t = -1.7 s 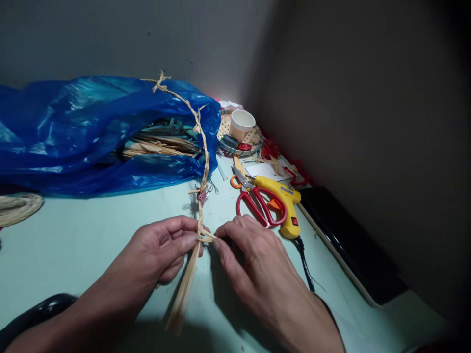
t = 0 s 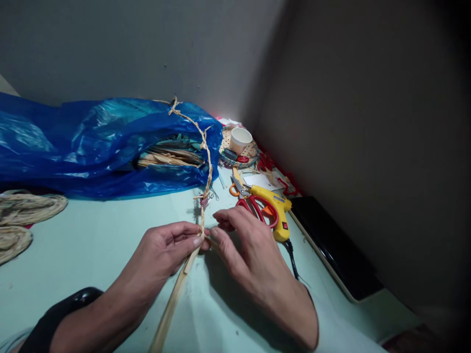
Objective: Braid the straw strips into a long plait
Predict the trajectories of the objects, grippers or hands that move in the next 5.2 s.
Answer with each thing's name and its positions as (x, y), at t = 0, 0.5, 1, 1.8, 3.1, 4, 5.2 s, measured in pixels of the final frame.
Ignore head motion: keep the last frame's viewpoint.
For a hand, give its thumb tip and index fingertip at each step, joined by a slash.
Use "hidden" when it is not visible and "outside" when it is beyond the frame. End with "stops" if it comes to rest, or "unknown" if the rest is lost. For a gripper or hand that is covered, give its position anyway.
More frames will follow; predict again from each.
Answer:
left hand: (211, 238)/(210, 236) (206, 236)/(199, 223) (200, 249)/(198, 262) (220, 237)/(209, 241) (216, 248)/(201, 243) (204, 259)/(201, 278) (218, 243)/(208, 248)
right hand: (212, 232)/(206, 233) (202, 234)/(203, 260) (206, 235)/(211, 260) (208, 242)/(198, 266) (202, 242)/(196, 253) (208, 246)/(216, 272) (213, 252)/(204, 263)

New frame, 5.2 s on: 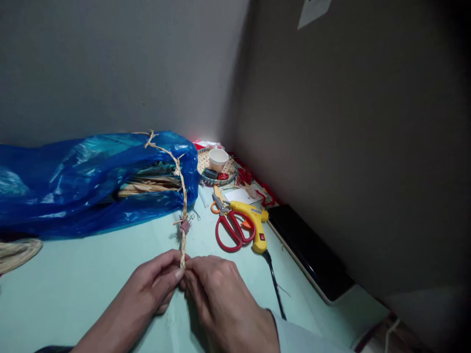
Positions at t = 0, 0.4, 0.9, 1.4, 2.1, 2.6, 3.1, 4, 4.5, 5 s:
braided straw plait: (184, 236) (185, 242) (190, 251) (177, 241) (179, 238) (189, 194) stops
wide dried husk: hidden hidden hidden hidden hidden hidden (124, 185) (183, 194) (226, 198) (206, 210)
left hand: (194, 264)/(189, 271) (192, 263)/(183, 279) (196, 269)/(185, 281) (189, 267)/(187, 281) (172, 275)/(187, 251) (156, 241)/(168, 247) (111, 203)/(116, 184) (166, 197)/(154, 194) (210, 218)/(208, 229) (208, 216)/(200, 224)
right hand: (191, 275)/(183, 288) (193, 271)/(192, 289) (199, 273)/(198, 300) (203, 278)/(198, 286) (144, 200)/(148, 190) (149, 199)/(152, 187) (149, 199)/(143, 197) (236, 185)/(237, 191) (210, 199)/(214, 200) (201, 211)/(203, 205)

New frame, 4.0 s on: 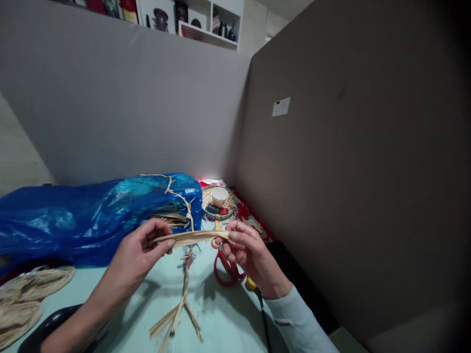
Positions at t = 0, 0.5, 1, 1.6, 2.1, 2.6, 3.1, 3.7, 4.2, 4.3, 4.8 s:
wide dried husk: (191, 236) (223, 238) (207, 249) (207, 249) (208, 249) (203, 255) (203, 258) (254, 221) (212, 251) (206, 255) (206, 254)
narrow husk strip: hidden hidden hidden hidden hidden hidden hidden (171, 231) (178, 241) (184, 246) (181, 247)
left hand: (179, 239)/(171, 235) (209, 255)/(208, 264) (208, 253)/(202, 259) (211, 262)/(205, 261) (204, 259)/(200, 260) (208, 259)/(202, 260) (209, 262)/(208, 257) (168, 239)/(165, 230) (205, 245)/(198, 248) (210, 255)/(200, 253) (210, 256)/(204, 259)
right hand: (228, 232)/(229, 234) (210, 240)/(213, 240) (203, 250)/(205, 244) (200, 254)/(206, 239) (208, 251)/(208, 247) (196, 259)/(205, 249) (200, 261)/(205, 251) (256, 219)/(263, 226) (206, 246)/(211, 240) (199, 255)/(206, 246) (209, 244)/(209, 240)

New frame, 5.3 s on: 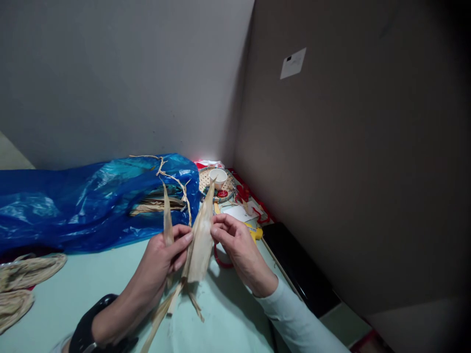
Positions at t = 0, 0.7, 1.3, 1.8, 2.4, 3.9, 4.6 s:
wide dried husk: (202, 236) (200, 240) (206, 238) (200, 236) (204, 238) (219, 237) (219, 235)
narrow husk strip: (169, 231) (173, 233) (180, 234) (188, 239) (191, 242) (169, 232) (145, 206)
left hand: (198, 231)/(194, 240) (205, 239)/(195, 249) (201, 243)/(197, 247) (195, 246)/(190, 256) (195, 253)/(187, 258) (196, 233)/(199, 239) (151, 209)/(146, 213)
right hand: (210, 228)/(210, 224) (199, 240)/(201, 238) (196, 239)/(200, 242) (198, 245)/(201, 248) (196, 247)/(203, 249) (208, 226)/(206, 235) (208, 225)/(207, 235)

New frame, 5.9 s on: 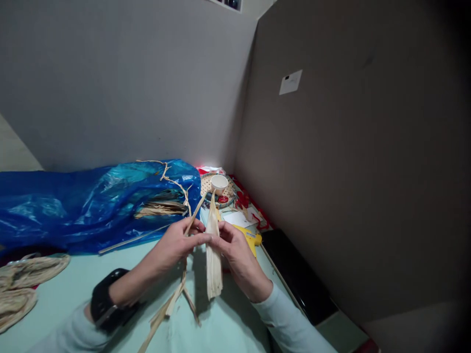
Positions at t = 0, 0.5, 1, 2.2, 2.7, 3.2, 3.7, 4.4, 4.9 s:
wide dried husk: (213, 247) (207, 249) (204, 253) (233, 227) (257, 209) (274, 239) stops
narrow husk strip: (188, 230) (187, 232) (190, 233) (214, 252) (204, 254) (231, 267) (205, 266) (204, 275) (208, 267)
long husk strip: hidden hidden hidden hidden (257, 243) (275, 260) stops
left hand: (213, 231)/(204, 233) (213, 237)/(201, 242) (211, 239)/(202, 243) (236, 259)/(226, 265) (208, 264)/(204, 271) (188, 289)/(190, 282) (185, 291)/(180, 293) (198, 286)/(193, 285) (200, 279)/(194, 280)
right hand: (203, 236)/(206, 231) (206, 233)/(210, 237) (203, 238)/(210, 239) (221, 224)/(220, 235) (250, 214)/(261, 220) (214, 240)/(210, 254) (193, 282)/(197, 288) (195, 295)/(201, 304) (203, 281)/(201, 290)

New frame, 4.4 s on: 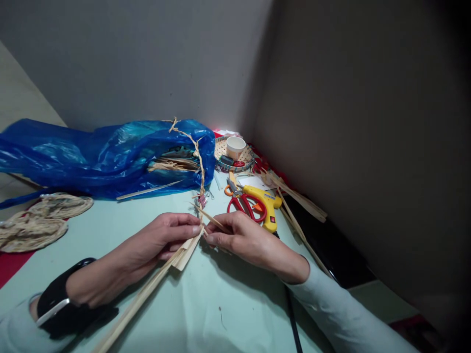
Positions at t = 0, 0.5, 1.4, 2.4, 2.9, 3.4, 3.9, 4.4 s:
narrow husk strip: (216, 223) (221, 219) (221, 221) (215, 231) (215, 236) (216, 232) (229, 254) (249, 285)
left hand: (209, 230)/(204, 232) (211, 225)/(205, 227) (210, 223)/(210, 219) (209, 219)/(204, 224) (210, 220)/(207, 224) (210, 218)/(206, 225) (209, 218)/(202, 228) (212, 228)/(199, 238)
right hand: (206, 239)/(212, 248) (215, 230)/(212, 238) (214, 231)/(215, 240) (213, 231)/(222, 249) (212, 235)/(217, 249) (212, 232)/(221, 250) (206, 222)/(208, 235) (193, 229)/(209, 243)

